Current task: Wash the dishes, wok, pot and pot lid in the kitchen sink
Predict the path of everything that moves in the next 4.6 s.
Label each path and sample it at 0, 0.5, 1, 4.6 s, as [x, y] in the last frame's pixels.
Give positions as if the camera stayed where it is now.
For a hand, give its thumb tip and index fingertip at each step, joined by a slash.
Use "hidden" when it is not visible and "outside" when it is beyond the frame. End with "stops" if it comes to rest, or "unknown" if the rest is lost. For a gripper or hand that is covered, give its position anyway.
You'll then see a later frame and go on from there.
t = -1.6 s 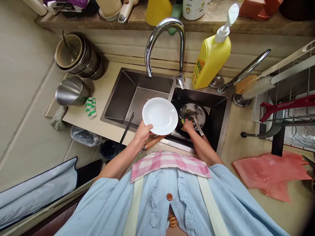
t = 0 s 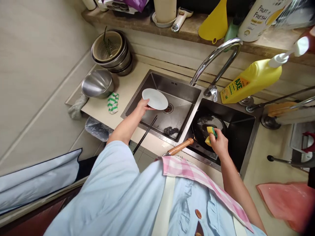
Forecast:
small white plate: [155, 99] hidden hidden [167, 107]
yellow and green sponge: [211, 134] [215, 144] [212, 144] [215, 124]
pair of black chopsticks: [145, 134] [145, 134] [145, 134] [207, 115]
right hand: [211, 134]/[211, 130] [215, 142]/[217, 139] [211, 141]/[213, 139] [209, 120]/[210, 121]

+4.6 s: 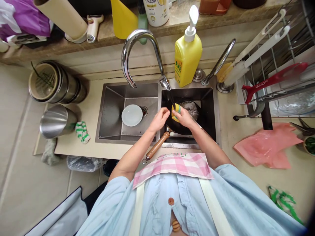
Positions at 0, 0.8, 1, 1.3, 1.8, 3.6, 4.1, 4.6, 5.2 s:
yellow and green sponge: [176, 111] [182, 118] [180, 119] [172, 113] [177, 96] [177, 117] [175, 115] [180, 122] [172, 116]
pair of black chopsticks: [172, 105] [164, 100] [172, 108] [170, 118] [162, 116] [168, 110] [171, 117] [155, 107] [154, 107]
left hand: [172, 112]/[172, 112] [166, 100]/[160, 109] [166, 113]/[170, 113] [170, 115]/[171, 118] [160, 121]/[160, 124] [167, 117]/[168, 119] [170, 123]/[169, 126] [165, 106]/[162, 119] [153, 100]/[169, 107]
right hand: [169, 111]/[172, 110] [179, 121]/[183, 117] [180, 122]/[182, 119] [172, 115]/[173, 108] [177, 99]/[178, 93] [175, 114]/[173, 115] [174, 108]/[177, 108] [179, 123]/[180, 118] [173, 119]/[169, 114]

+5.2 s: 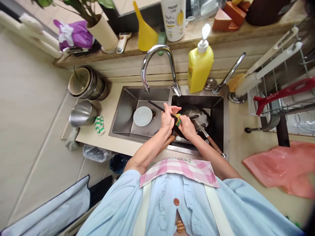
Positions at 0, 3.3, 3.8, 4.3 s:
yellow and green sponge: [178, 119] [182, 125] stops
pair of black chopsticks: [162, 109] [163, 92] [158, 100] [155, 105]
left hand: [162, 103]/[176, 110] [157, 93]/[157, 100] [155, 108]/[156, 109] [154, 117]/[155, 117]
right hand: [180, 123]/[176, 117] [158, 82]/[160, 88] [154, 93]/[156, 97] [150, 97]/[151, 100]

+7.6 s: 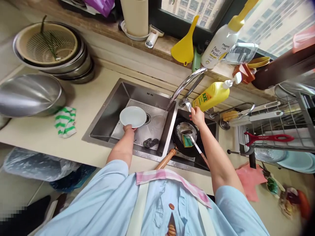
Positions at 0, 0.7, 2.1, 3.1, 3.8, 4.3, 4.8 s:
small white plate: [133, 117] hidden [151, 117] [161, 114] [162, 110] [165, 110] [168, 109]
right hand: [190, 107]/[191, 109] [188, 101]/[187, 106] [162, 112]/[163, 113] [176, 104]/[174, 107] [186, 121]/[186, 122] [187, 125]/[187, 125] [187, 126]/[187, 127]

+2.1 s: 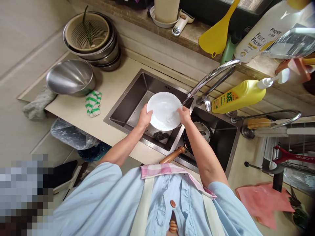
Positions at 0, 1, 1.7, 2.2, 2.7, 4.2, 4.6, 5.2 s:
small white plate: [164, 111] [176, 108] [176, 104] [180, 105] [183, 105] [171, 109] [169, 109] [160, 101]
left hand: [153, 112]/[154, 104] [171, 118]/[174, 115] [171, 103]/[169, 100] unknown
right hand: [177, 107]/[177, 108] [192, 101]/[190, 104] [201, 120]/[200, 121] [202, 124]/[201, 125] [201, 125]/[201, 127] [193, 107]/[194, 108] [208, 102]/[208, 107] [205, 105]/[205, 112]

